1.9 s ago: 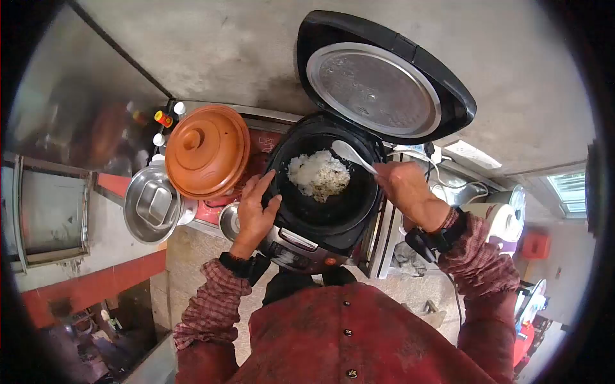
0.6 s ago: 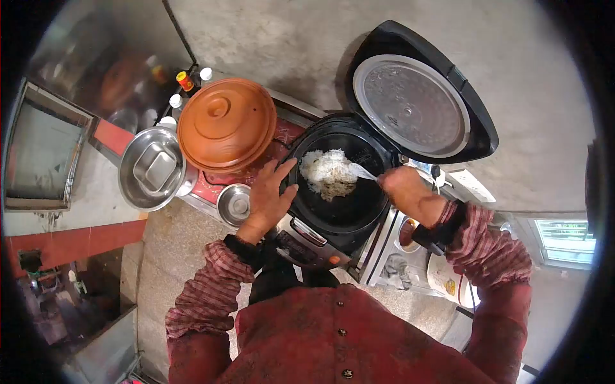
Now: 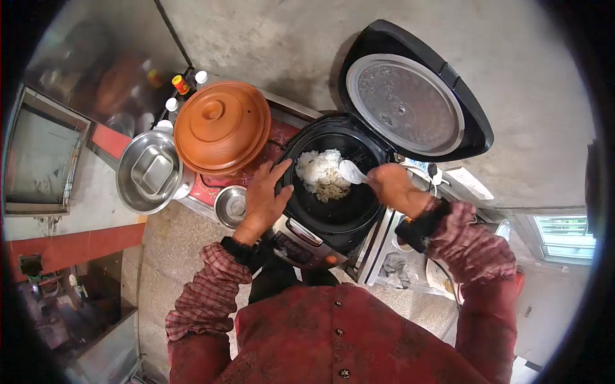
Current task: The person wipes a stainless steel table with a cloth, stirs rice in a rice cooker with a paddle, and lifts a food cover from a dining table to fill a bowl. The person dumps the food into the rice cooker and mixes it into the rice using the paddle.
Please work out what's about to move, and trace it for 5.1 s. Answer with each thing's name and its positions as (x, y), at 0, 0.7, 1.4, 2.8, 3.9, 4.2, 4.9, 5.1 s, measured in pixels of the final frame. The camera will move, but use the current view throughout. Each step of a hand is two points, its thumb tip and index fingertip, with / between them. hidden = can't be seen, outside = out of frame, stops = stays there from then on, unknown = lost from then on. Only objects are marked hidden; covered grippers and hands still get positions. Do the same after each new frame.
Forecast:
white plastic rice paddle: (355, 174) (340, 165) (360, 185) (378, 188) (355, 200) (359, 203) (370, 196) (368, 192)
left hand: (289, 187)/(288, 159) (289, 187)/(287, 159) (288, 185)/(287, 160) (226, 226)/(224, 217) (232, 236)/(231, 231) (234, 231)/(234, 228) (225, 228)/(224, 226) (224, 228)/(224, 227)
right hand: (372, 178)/(374, 178) (366, 180)/(366, 180) (383, 199)/(378, 202) (391, 216)/(386, 210) (376, 227)/(373, 217) (376, 238)/(371, 227) (385, 232)/(380, 223) (383, 222)/(381, 211)

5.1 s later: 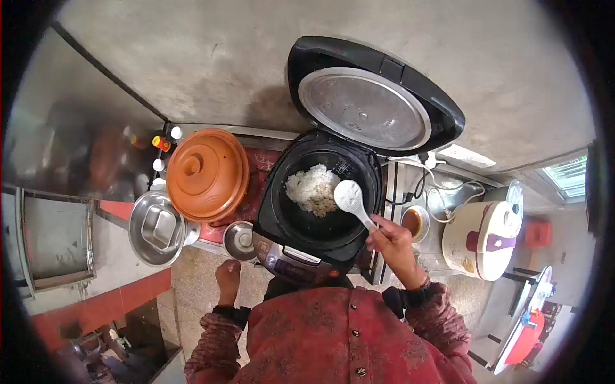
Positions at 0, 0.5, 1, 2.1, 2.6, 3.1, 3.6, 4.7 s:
white plastic rice paddle: (354, 203) (347, 212) (327, 189) (324, 184) (337, 190) (335, 185) (339, 194) (339, 194)
black rice cooker lid: (372, 97) (372, 97) (372, 97) (372, 97) (372, 97) (372, 97) (372, 97) (365, 132)
left hand: (237, 262)/(237, 261) (239, 262)/(238, 260) (232, 276)/(232, 275) (228, 264)/(228, 262) (231, 260)/(232, 258) (220, 248)/(223, 247) (220, 206)/(218, 200) (384, 126)/(361, 88)
right hand: (375, 228)/(372, 216) (368, 229)/(363, 220) (346, 203)/(342, 195) (337, 205)/(334, 192) (346, 209)/(345, 202) (340, 204)/(338, 201) (359, 202)/(361, 190) (419, 306)/(419, 299)

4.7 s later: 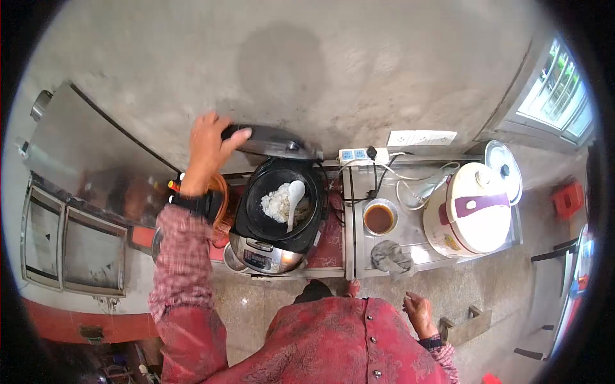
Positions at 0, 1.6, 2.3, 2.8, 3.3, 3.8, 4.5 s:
black rice cooker lid: (271, 142) (292, 208) stops

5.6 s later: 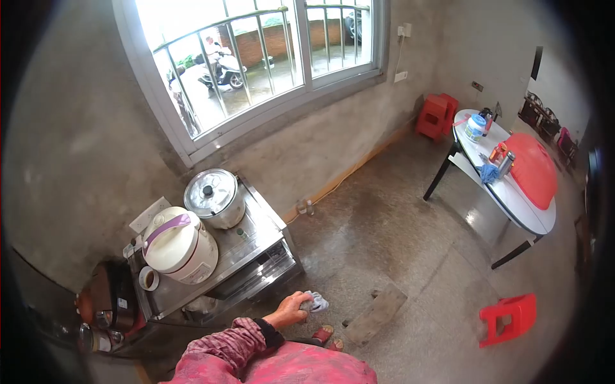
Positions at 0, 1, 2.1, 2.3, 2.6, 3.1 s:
grey cloth: (313, 302) (388, 331) (499, 266) (505, 250) (525, 245) (534, 219)
left hand: (305, 310)/(312, 298) (386, 338)/(387, 324) (501, 265)/(499, 257) (507, 250)/(505, 243) (527, 245)/(525, 238) (535, 221)/(534, 213)
right hand: (384, 381)/(383, 380) outside (492, 359)/(489, 362) (492, 357)/(491, 360) (473, 375)/(473, 377) (532, 314)/(533, 315)

